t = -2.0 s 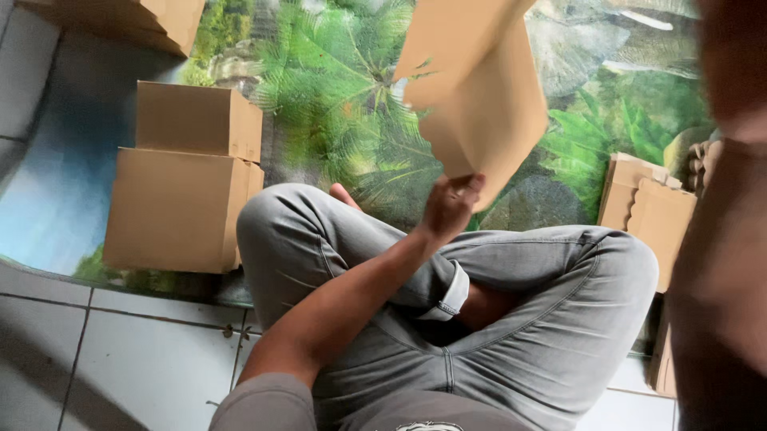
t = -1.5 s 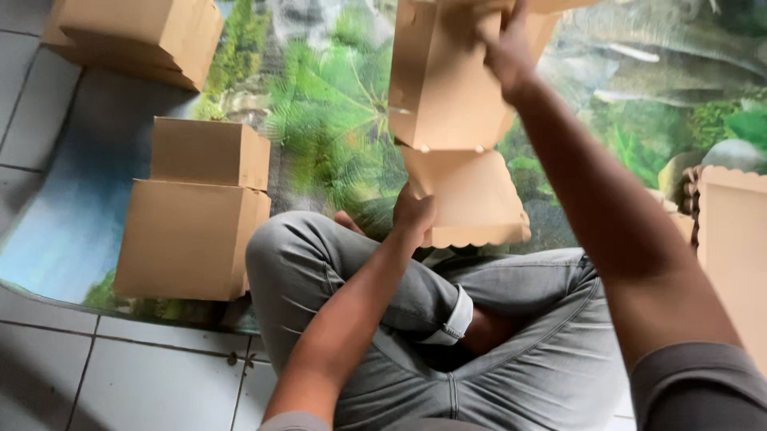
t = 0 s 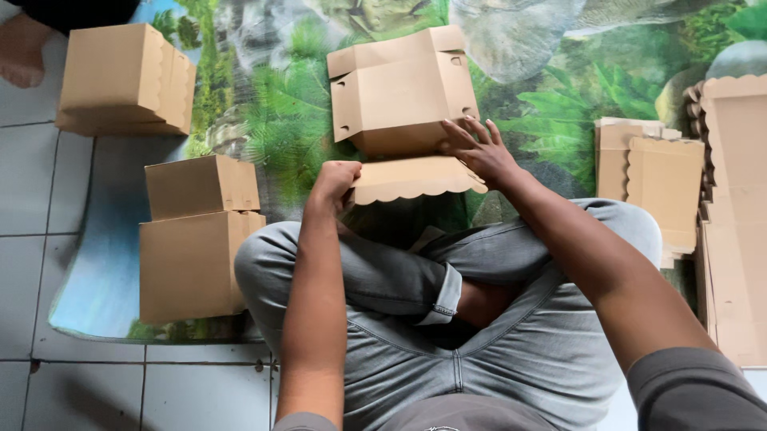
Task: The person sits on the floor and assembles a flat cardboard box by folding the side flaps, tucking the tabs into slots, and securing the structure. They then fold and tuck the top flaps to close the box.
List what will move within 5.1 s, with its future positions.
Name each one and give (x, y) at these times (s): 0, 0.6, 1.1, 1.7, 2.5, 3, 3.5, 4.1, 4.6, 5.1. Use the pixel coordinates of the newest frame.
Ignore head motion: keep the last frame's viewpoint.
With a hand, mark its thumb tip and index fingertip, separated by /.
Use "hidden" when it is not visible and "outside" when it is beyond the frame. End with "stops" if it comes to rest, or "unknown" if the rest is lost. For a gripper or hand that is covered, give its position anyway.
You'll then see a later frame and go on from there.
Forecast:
left hand: (358, 175)/(361, 177) (364, 142)/(336, 137) (401, 211)/(375, 179) (478, 223)/(448, 175) (431, 190)/(388, 186) (468, 215)/(413, 179) (468, 200)/(457, 175) (461, 194)/(419, 188) (434, 198)/(385, 186) (476, 199)/(464, 174)
right hand: (462, 167)/(445, 151) (453, 164)/(458, 152) (457, 167)/(477, 157) stops

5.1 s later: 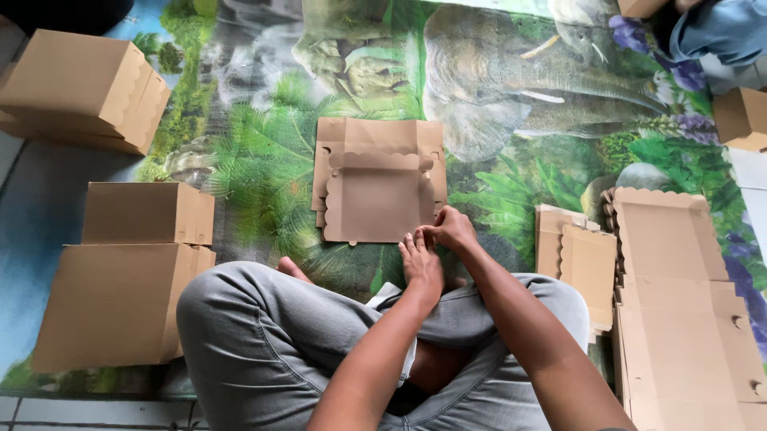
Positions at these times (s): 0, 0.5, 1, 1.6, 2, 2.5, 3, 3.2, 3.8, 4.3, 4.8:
flat brown cardboard box blank with scalloped flaps: (379, 181) (380, 181) (379, 181) (379, 180) (379, 179) (378, 180) (379, 178) (379, 180) (378, 183) (388, 204) (390, 201)
left hand: (434, 264)/(426, 239) (399, 247)/(351, 229) (401, 258)/(347, 231) (438, 270)/(421, 236) (395, 252)/(352, 233) (396, 251)/(380, 227) (433, 282)/(410, 233) (417, 256)/(381, 222) (385, 241)/(349, 215) (401, 274)/(360, 245) (386, 236)/(360, 203)
right hand: (419, 230)/(435, 225) (420, 230)/(436, 226) (419, 230)/(436, 226) (419, 230)/(436, 225) (419, 230)/(436, 225) (416, 231)/(434, 226) (419, 230)/(435, 224) (419, 231)/(437, 226) (427, 228)/(443, 210) (445, 253)/(444, 241) (438, 208)/(435, 202)

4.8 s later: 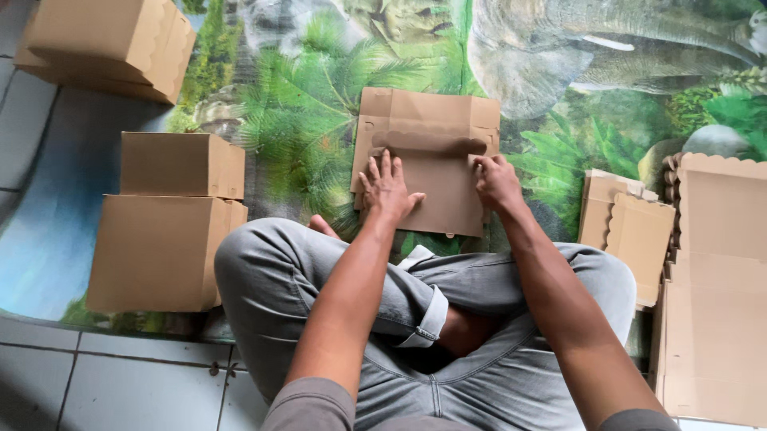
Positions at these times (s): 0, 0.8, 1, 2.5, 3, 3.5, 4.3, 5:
left hand: (422, 198)/(396, 162) (416, 181)/(394, 129) (417, 183)/(402, 139) (472, 192)/(459, 160) (473, 194)/(458, 158) (447, 195)/(405, 152) (470, 210)/(433, 155) (468, 212)/(452, 156)
right hand: (479, 170)/(475, 163) (486, 159)/(476, 142) (482, 161)/(473, 156) (474, 189)/(471, 160) (475, 192)/(471, 161) (472, 192)/(470, 161) (469, 199)/(470, 161) (468, 203)/(470, 161)

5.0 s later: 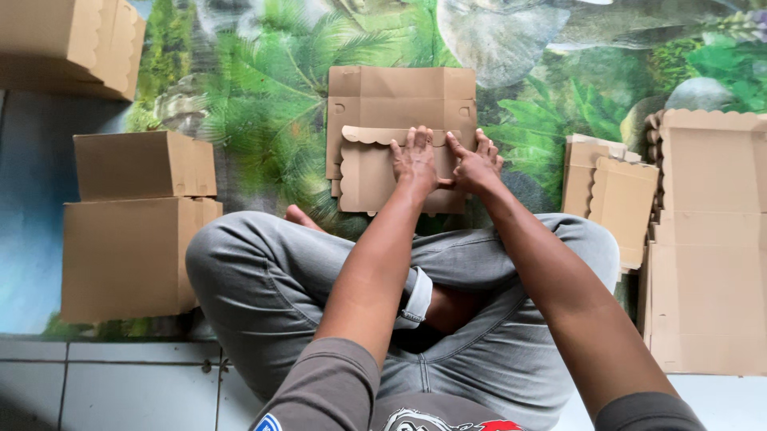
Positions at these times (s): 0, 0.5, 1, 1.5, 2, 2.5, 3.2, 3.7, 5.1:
flat brown cardboard box blank with scalloped flaps: (401, 139) (403, 141) (402, 140) (397, 147) (388, 148) stops
left hand: (449, 188)/(429, 132) (404, 179)/(362, 132) (441, 189)/(412, 131) (463, 208)/(458, 160) (423, 182)/(393, 154) (432, 177)/(405, 136) (414, 171)/(404, 142) (422, 206)/(418, 169) (418, 203)/(414, 168)
right hand: (449, 179)/(449, 135) (461, 165)/(449, 136) (464, 165)/(459, 123) (467, 161)/(473, 125) (463, 164)/(468, 131) (467, 158)/(466, 131) (436, 202)/(418, 175) (439, 209)/(422, 179) (445, 175)/(428, 147)

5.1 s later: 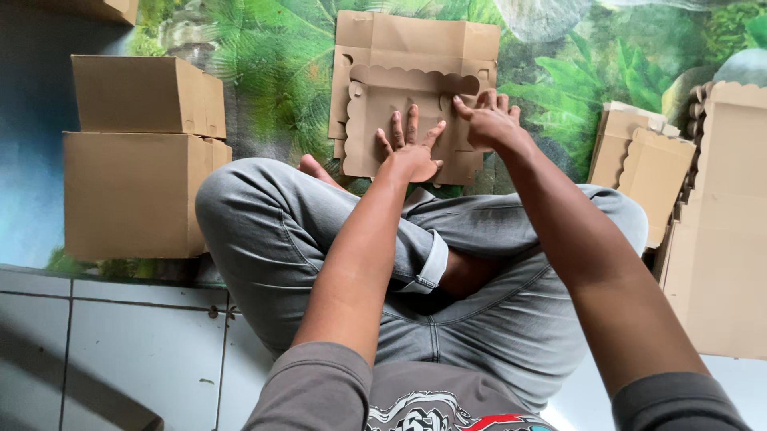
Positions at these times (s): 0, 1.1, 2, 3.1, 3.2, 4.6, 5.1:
flat brown cardboard box blank with scalloped flaps: (413, 98) (413, 99) (413, 99) (412, 100) (413, 99) (433, 87) (435, 89)
left hand: (442, 162)/(441, 123) (443, 162)/(440, 122) (443, 163)/(441, 123) (443, 161)/(441, 122) (443, 162)/(441, 122) (401, 146)/(399, 137) (391, 156)/(387, 143)
right hand: (474, 132)/(458, 100) (479, 191)/(447, 189) (476, 159)/(454, 132) (474, 177)/(450, 163) (473, 180)/(449, 173) (404, 183)/(405, 150) (402, 191)/(399, 151)

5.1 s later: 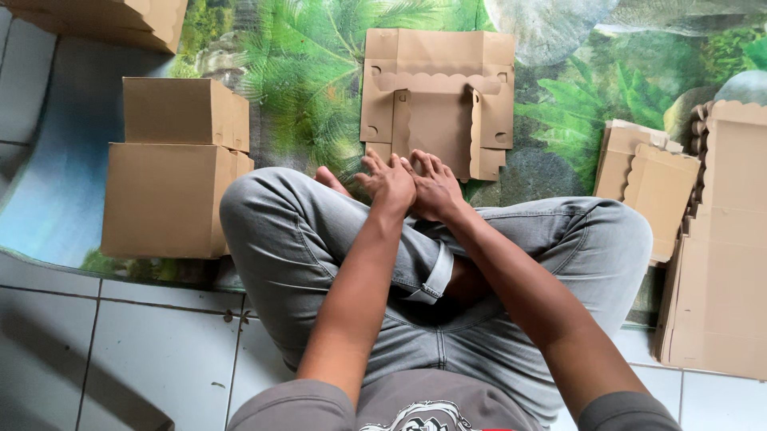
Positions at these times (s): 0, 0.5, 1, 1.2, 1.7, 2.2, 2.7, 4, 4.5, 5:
left hand: (396, 166)/(392, 155) (408, 145)/(393, 119) (389, 122)/(397, 89) (391, 116)/(396, 94) (403, 158)/(392, 141) (396, 178)/(392, 161) (406, 163)/(389, 113) (406, 193)/(392, 165) (415, 171)/(389, 161) (396, 158)/(391, 153)
right hand: (406, 200)/(404, 163) (412, 200)/(407, 173) (415, 199)/(399, 160) (414, 198)/(400, 159) (412, 199)/(404, 162) (414, 197)/(402, 159) (411, 203)/(404, 168) (412, 197)/(403, 160) (468, 160)/(450, 119) (498, 171)/(494, 161)

